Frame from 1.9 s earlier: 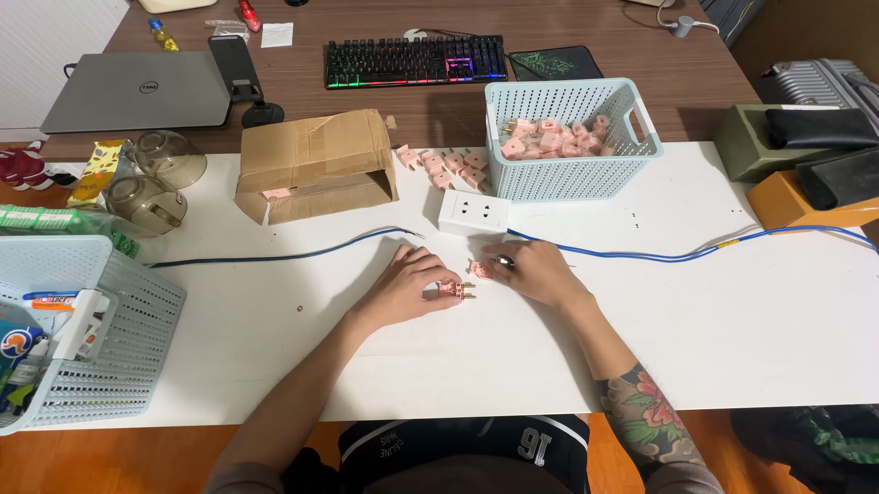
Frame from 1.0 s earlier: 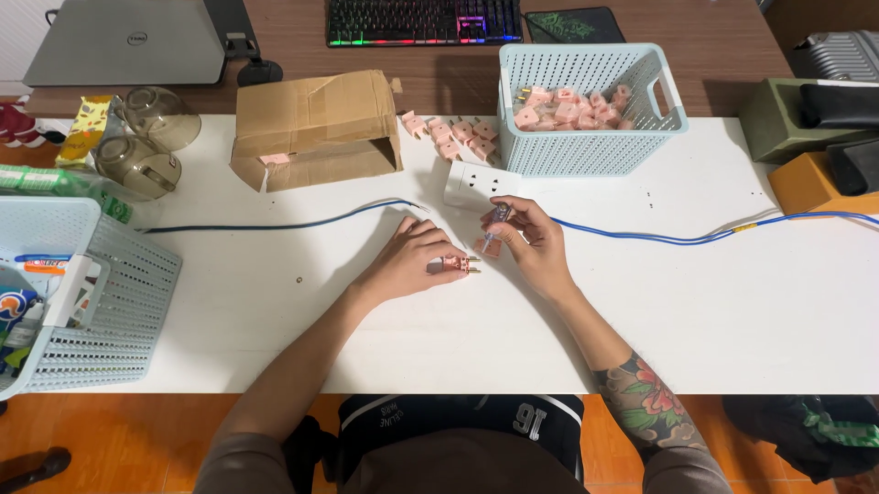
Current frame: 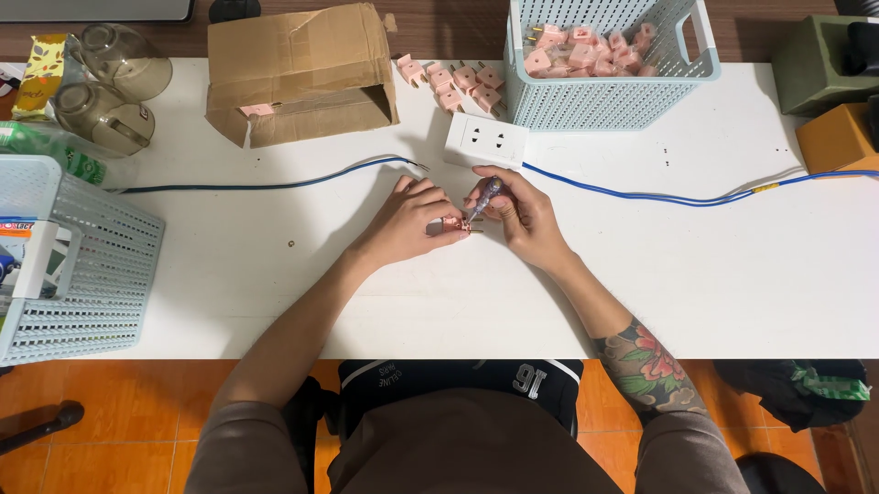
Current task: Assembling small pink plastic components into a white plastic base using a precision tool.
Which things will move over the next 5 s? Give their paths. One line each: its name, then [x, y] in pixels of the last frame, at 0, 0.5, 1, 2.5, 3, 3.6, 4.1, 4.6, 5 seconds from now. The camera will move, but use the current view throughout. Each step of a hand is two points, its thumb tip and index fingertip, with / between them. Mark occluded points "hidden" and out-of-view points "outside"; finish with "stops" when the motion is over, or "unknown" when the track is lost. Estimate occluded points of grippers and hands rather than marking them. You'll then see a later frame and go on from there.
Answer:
clear-handled screwdriver: [483, 199] [473, 214] [475, 219] [505, 204] [522, 175] [496, 192] [479, 189] stops
dark blue cable with stripped end: [275, 187] [275, 187] [275, 187] [275, 187] [275, 187] [274, 189] [274, 190] [274, 197] [281, 209]
left hand: [464, 235]/[459, 220] [466, 236]/[454, 224] [465, 235]/[456, 223] [462, 225]/[459, 210] [443, 202]/[442, 186] [397, 165]/[401, 146] [392, 158]/[386, 163] [409, 168]/[402, 180] [439, 207]/[439, 205]
right hand: [487, 200]/[474, 171] [483, 200]/[471, 173] [474, 206]/[469, 178] [501, 189]/[507, 156] [511, 164]/[525, 143] [505, 199]/[491, 180] [502, 197]/[497, 190] [489, 207]/[496, 195] [460, 210]/[463, 192]

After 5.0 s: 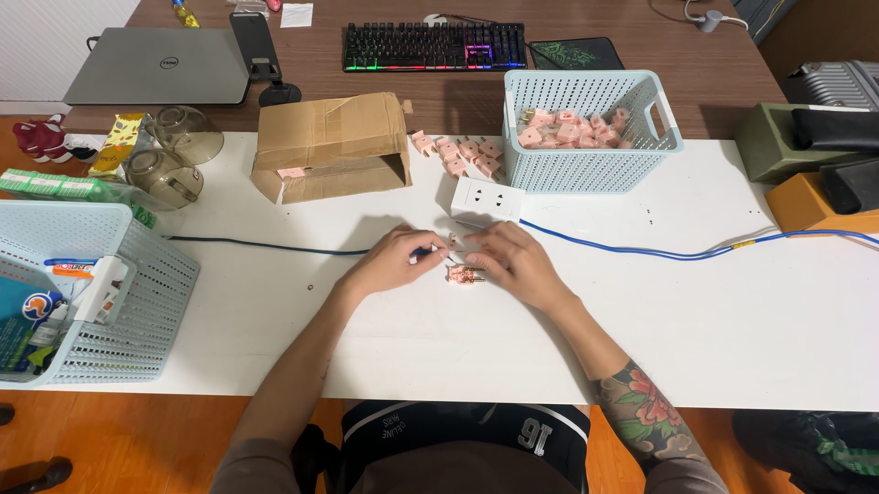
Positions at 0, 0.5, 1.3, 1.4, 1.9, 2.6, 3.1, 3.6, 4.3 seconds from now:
left hand: [445, 254]/[446, 252] [449, 261]/[447, 263] [450, 263]/[447, 262] [448, 263]/[447, 262] [449, 263]/[448, 263] [445, 249]/[442, 250] [443, 252]/[441, 239] [454, 285]/[454, 260] [457, 284]/[455, 265]
right hand: [464, 257]/[467, 242] [466, 263]/[466, 255] [469, 260]/[471, 257] [469, 259]/[471, 255] [469, 259]/[468, 257] [464, 258]/[465, 256] [479, 255]/[481, 249] [479, 268]/[481, 259] [479, 273]/[482, 263]

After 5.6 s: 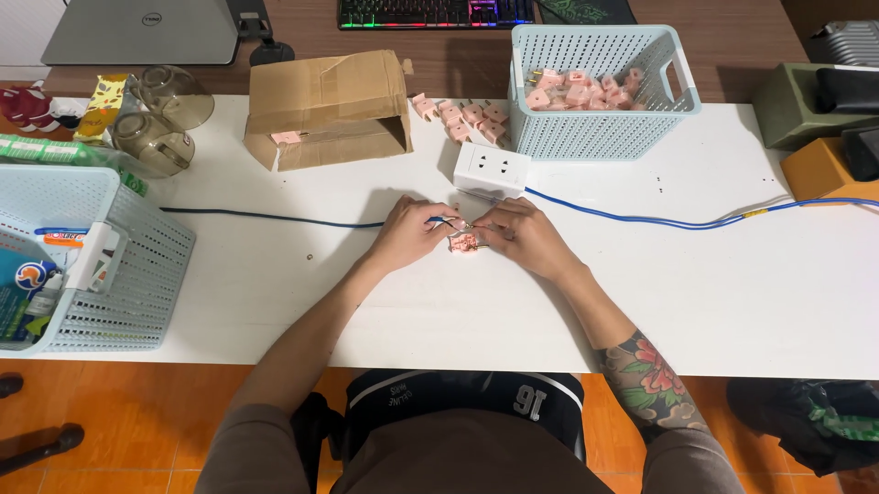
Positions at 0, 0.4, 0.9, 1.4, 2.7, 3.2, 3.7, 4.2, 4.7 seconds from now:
left hand: [462, 225]/[458, 222] [463, 224]/[461, 224] [466, 239]/[460, 224] [455, 216]/[449, 228] [459, 261]/[460, 220] [455, 255]/[467, 232] [455, 254]/[470, 240] [455, 253]/[468, 248] [453, 252]/[468, 232]

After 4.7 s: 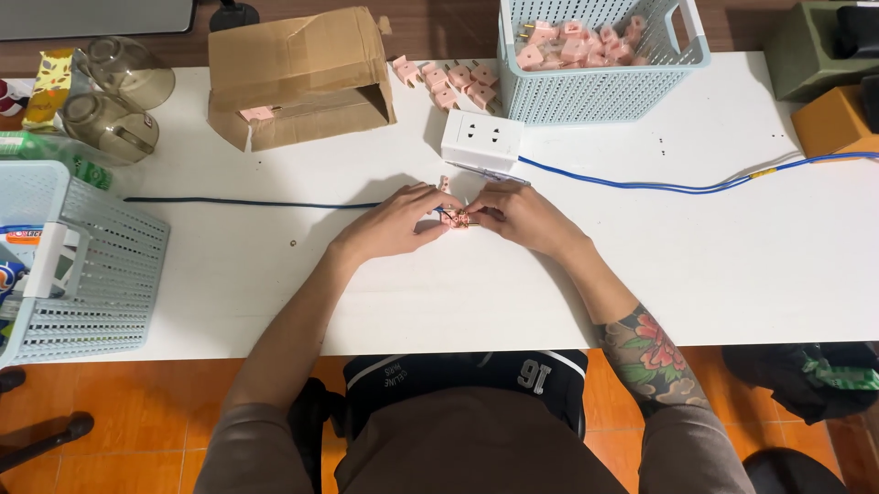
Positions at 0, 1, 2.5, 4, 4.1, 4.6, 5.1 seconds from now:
clear-handled screwdriver: [493, 174] [493, 177] [442, 179] [453, 182] [453, 182] [437, 201] [443, 209]
right hand: [470, 218]/[468, 213] [507, 184]/[508, 171] [489, 173]/[478, 146] [472, 186]/[480, 163] [472, 185]/[481, 163] [478, 181]/[465, 159] [464, 192]/[464, 163]

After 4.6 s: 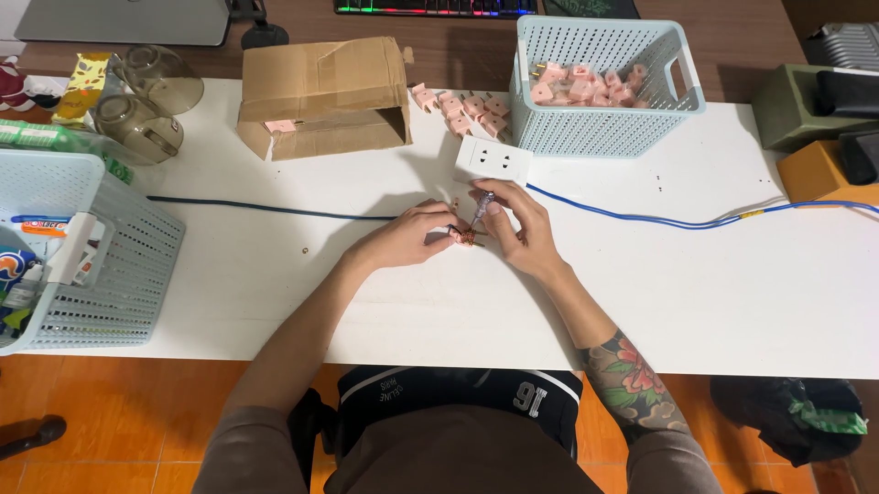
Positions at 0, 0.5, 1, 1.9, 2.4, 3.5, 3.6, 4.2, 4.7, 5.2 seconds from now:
clear-handled screwdriver: [482, 207] [481, 208] [479, 210] [482, 209] [485, 208] [485, 207] [483, 207] [514, 191] [506, 202] [506, 202]
right hand: [490, 202]/[479, 181] [475, 211]/[477, 184] [477, 205]/[468, 181] [482, 203]/[473, 184] [473, 210]/[476, 189] [478, 208]/[474, 188] [475, 210]/[472, 188] [519, 202]/[513, 185] [478, 244]/[480, 239] [475, 239]/[479, 238]

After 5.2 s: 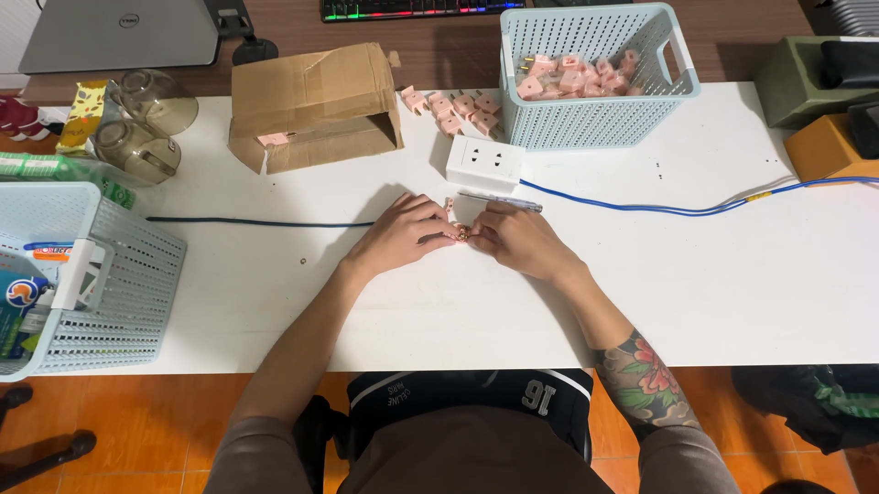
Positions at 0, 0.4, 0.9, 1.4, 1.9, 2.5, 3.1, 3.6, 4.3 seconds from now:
left hand: [457, 243]/[453, 237] [458, 231]/[451, 232] [458, 225]/[454, 223] [460, 227]/[453, 233] [452, 234]/[452, 233] [454, 236]/[451, 230] [453, 234]/[451, 230] [455, 232]/[454, 228] [462, 233]/[453, 227]
right hand: [471, 239]/[476, 237] [471, 228]/[475, 226] [465, 226]/[468, 221] [464, 229]/[464, 221] [478, 239]/[478, 232] stops

